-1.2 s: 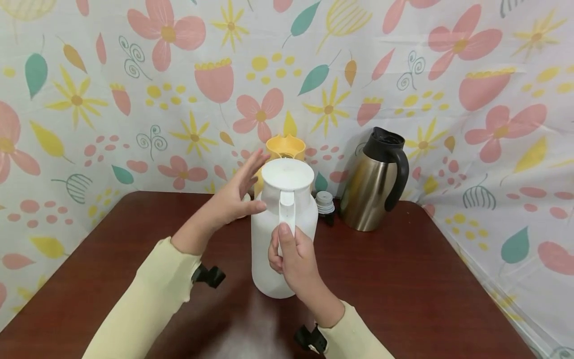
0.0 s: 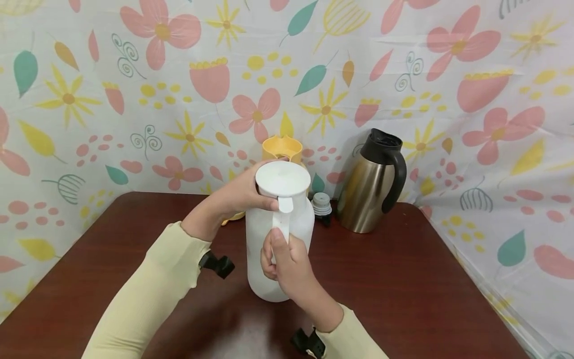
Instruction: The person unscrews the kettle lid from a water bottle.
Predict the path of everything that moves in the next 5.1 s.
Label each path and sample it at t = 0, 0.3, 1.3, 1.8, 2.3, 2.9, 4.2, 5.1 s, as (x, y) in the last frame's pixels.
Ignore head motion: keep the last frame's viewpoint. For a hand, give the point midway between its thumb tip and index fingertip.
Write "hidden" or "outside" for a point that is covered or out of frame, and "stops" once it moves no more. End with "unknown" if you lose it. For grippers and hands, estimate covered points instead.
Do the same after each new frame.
left hand: (293, 177) (305, 185) (290, 178) (304, 184) (300, 180) (296, 177) (298, 182) (304, 180)

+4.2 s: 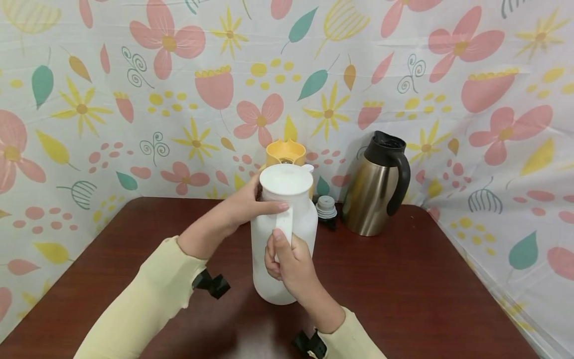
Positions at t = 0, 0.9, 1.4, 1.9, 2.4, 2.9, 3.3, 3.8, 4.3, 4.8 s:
left hand: (300, 185) (306, 183) (295, 183) (296, 173) (297, 179) (283, 176) (298, 184) (303, 192) (299, 188) (284, 182)

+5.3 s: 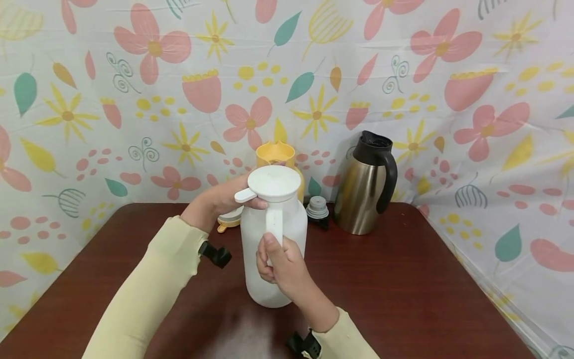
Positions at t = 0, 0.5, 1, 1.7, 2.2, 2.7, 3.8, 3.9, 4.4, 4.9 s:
left hand: (287, 184) (292, 186) (274, 190) (290, 188) (292, 185) (274, 185) (292, 182) (291, 181) (283, 184) (291, 186)

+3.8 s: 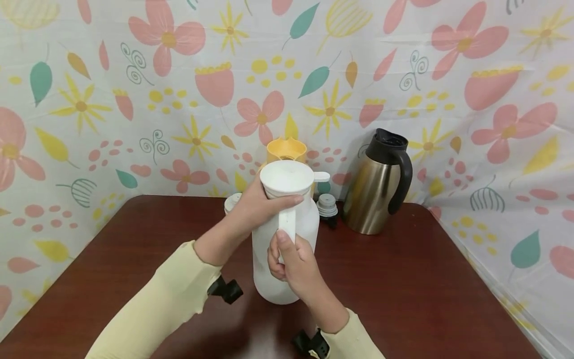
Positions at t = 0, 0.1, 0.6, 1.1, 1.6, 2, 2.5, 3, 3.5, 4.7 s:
left hand: (305, 181) (304, 180) (296, 182) (304, 185) (304, 179) (296, 182) (302, 177) (291, 177) (284, 177) (303, 186)

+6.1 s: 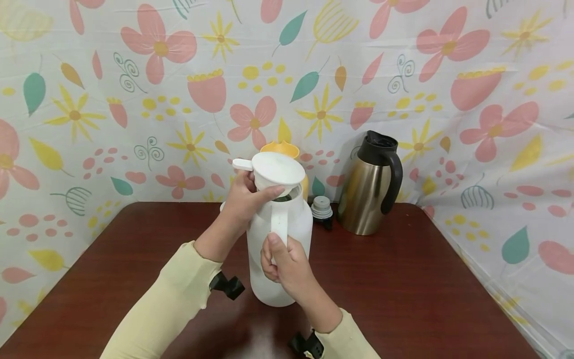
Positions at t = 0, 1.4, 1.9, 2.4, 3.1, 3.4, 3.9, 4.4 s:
white screw lid with lever: (275, 172) (234, 164) (201, 177) (199, 225) (197, 260) (201, 273) (204, 279) (204, 278)
left hand: (288, 177) (248, 162) (217, 176) (214, 223) (211, 262) (214, 276) (216, 282) (215, 282)

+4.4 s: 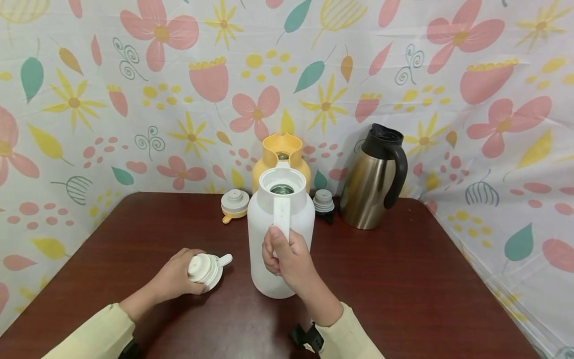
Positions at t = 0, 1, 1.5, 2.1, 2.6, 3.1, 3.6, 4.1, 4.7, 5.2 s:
white thermos jug: (282, 234) (281, 234) (281, 235) (281, 233) (270, 231) (247, 229) (223, 227) (204, 220) (188, 209) (180, 195)
white screw lid with lever: (205, 270) (207, 271) (208, 272) (206, 272) (204, 274) (185, 269) (174, 262) (164, 253) (156, 243) (152, 233)
left hand: (216, 274) (217, 274) (216, 274) (216, 276) (211, 278) (192, 272) (180, 266) (172, 258) (166, 250) (159, 238)
right hand: (279, 243) (280, 242) (278, 245) (282, 252) (282, 250) (269, 244) (245, 240) (221, 230) (205, 214) (187, 200)

